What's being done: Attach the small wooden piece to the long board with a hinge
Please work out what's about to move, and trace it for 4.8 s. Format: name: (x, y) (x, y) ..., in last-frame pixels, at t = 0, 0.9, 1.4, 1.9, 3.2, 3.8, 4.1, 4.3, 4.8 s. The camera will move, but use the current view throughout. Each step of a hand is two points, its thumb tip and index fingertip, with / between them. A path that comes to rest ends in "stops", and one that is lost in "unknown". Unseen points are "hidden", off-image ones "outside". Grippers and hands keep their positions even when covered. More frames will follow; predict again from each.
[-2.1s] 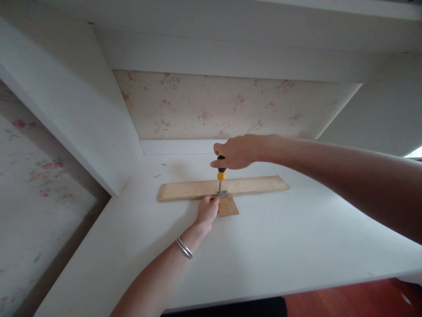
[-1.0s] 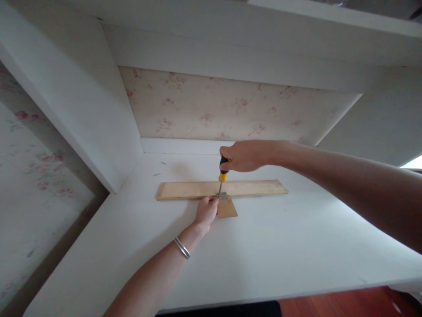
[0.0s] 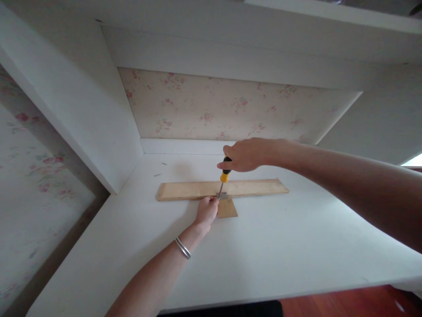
yellow and black screwdriver: (224, 176) (223, 176) (223, 178) (223, 180) (223, 181) (224, 176) (238, 178) (257, 188) (289, 217)
left hand: (218, 200)/(220, 204) (218, 200)/(220, 203) (219, 201)/(219, 204) (218, 201)/(220, 205) (219, 200)/(220, 203) (219, 200)/(220, 203) (218, 201)/(220, 204) (216, 203)/(216, 203) (191, 191)/(189, 199)
right hand: (220, 169)/(228, 160) (220, 169)/(225, 159) (222, 171)/(228, 162) (222, 175)/(221, 162) (220, 182)/(216, 164) (217, 158)/(232, 156) (242, 159)/(260, 168) (265, 167)/(283, 185) (311, 212)/(313, 228)

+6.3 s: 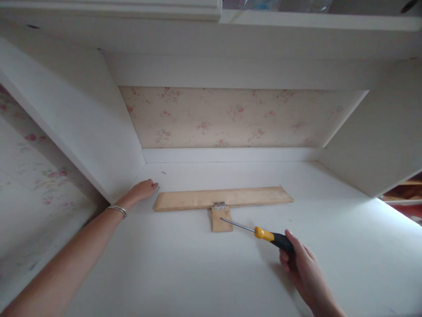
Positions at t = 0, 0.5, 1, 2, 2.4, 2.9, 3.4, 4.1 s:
yellow and black screwdriver: (263, 233) (264, 235) (257, 227) (254, 232) (251, 234) (247, 191) (231, 183) (211, 179)
small metal screw: (158, 188) (174, 197) (205, 214) (205, 219) (206, 222) (212, 205) (204, 205) (201, 206)
left hand: (158, 184)/(153, 188) (158, 183)/(158, 185) (202, 215)/(205, 216) (206, 217)/(207, 219) (207, 219)/(209, 221) (193, 207)/(197, 210) (194, 211)/(197, 214) (195, 211)/(197, 214)
right hand: (286, 233)/(287, 254) (290, 234)/(289, 254) (285, 229)/(275, 230) (283, 234)/(277, 231) (279, 248)/(277, 231) (264, 180)/(267, 173) (238, 169)/(241, 165) (207, 170)/(210, 165)

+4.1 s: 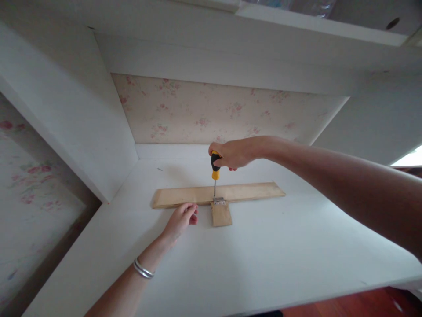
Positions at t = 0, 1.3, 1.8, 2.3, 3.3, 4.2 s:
left hand: (198, 206)/(198, 209) (204, 188)/(204, 188) (204, 188)/(204, 189) (209, 191)/(204, 191) (208, 189)/(202, 193) (207, 188)/(203, 193)
right hand: (213, 165)/(214, 160) (211, 168)/(220, 159) (214, 173)/(222, 163) (212, 170)/(220, 163) (213, 169)/(223, 166) (210, 167)/(218, 163)

